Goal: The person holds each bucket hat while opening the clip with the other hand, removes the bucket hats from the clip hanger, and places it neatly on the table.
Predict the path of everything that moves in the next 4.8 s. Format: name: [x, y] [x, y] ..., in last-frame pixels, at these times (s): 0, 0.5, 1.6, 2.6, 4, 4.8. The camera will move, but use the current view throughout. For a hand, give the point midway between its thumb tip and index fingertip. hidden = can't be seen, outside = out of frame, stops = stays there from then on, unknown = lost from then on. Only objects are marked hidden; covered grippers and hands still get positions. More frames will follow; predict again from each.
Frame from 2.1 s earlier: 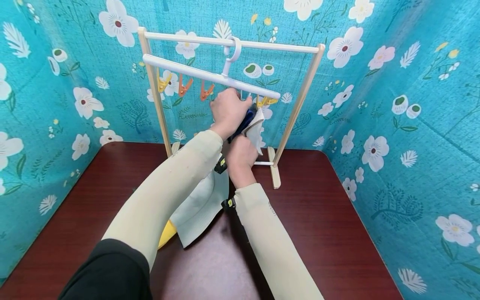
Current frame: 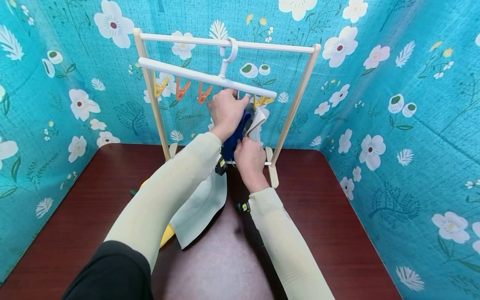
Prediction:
right hand: [244, 143] [246, 144] [249, 146] [250, 151] [258, 153] [260, 156]

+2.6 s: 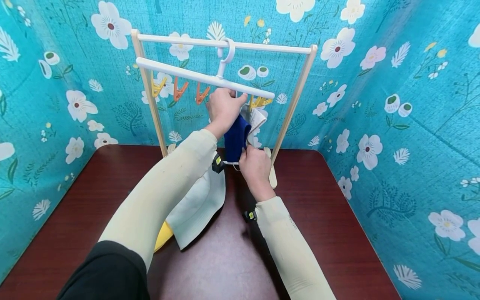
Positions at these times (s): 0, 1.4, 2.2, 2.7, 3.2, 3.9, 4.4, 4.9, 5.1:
dark blue bucket hat: [236, 138] [240, 141] [241, 143] [240, 143] [240, 144] [241, 144] [242, 144] stops
left hand: [244, 98] [244, 99] [244, 100] [243, 98] [233, 97] [224, 112] [218, 128] [209, 143] [205, 151]
right hand: [249, 151] [256, 154] [259, 157] [260, 158] [260, 160] [262, 160] [265, 162] stops

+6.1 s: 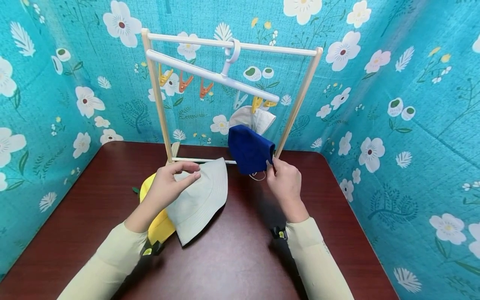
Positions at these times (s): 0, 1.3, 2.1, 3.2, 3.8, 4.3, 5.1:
dark blue bucket hat: [250, 150] [237, 160] [227, 168] [222, 184] [220, 190] [220, 193] [222, 196]
left hand: [203, 172] [201, 175] [198, 173] stops
right hand: [274, 166] [263, 175] [251, 181] [242, 194] [243, 205] [245, 209] [244, 212]

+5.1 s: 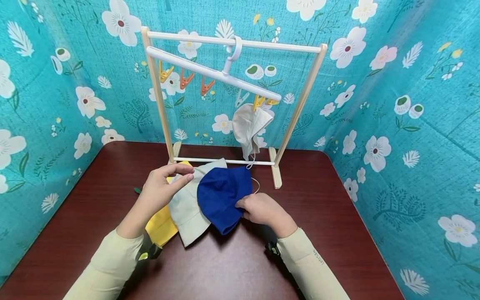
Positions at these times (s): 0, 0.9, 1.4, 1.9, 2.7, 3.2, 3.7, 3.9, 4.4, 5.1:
left hand: [196, 174] [203, 178] [209, 179] [218, 182] [227, 170] [234, 159] [240, 147] [243, 141] [249, 129] [259, 119]
right hand: [247, 213] [247, 208] [248, 202] [248, 195] [253, 180] [258, 164] [260, 152] [260, 149] [255, 145] [258, 144]

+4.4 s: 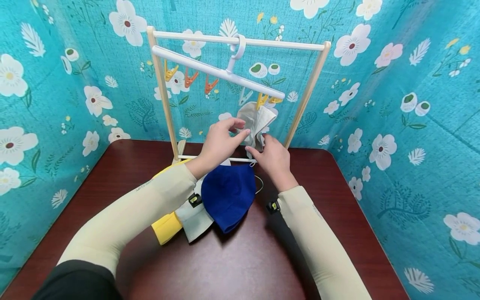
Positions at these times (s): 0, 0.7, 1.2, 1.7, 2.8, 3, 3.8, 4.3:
off-white bucket hat with cord: [257, 124] [260, 126] [262, 127] [267, 126] [269, 130] stops
white clip hanger with colored clips: [225, 76] [225, 76] [225, 76] [225, 76] [240, 78] stops
left hand: [252, 127] [262, 117] [267, 108] [273, 103] [277, 104] stops
right hand: [259, 143] [262, 142] [267, 144] [271, 145] [273, 148] [272, 147] stops

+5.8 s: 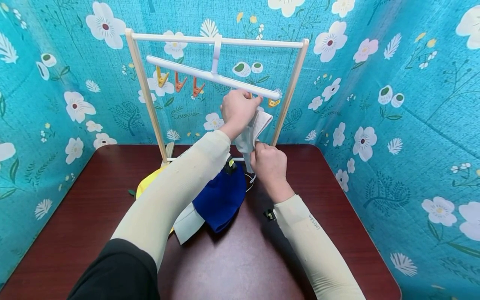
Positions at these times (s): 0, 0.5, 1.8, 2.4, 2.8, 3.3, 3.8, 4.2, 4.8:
off-white bucket hat with cord: [253, 133] [253, 138] [254, 143] [258, 143] [260, 143] [261, 143] [262, 142] stops
left hand: [261, 101] [260, 101] [262, 101] [260, 103] [259, 104] [260, 102] [256, 105] [249, 109] [241, 118]
right hand: [262, 151] [264, 152] [272, 155] [278, 157] [281, 158] [283, 157] [285, 157] stops

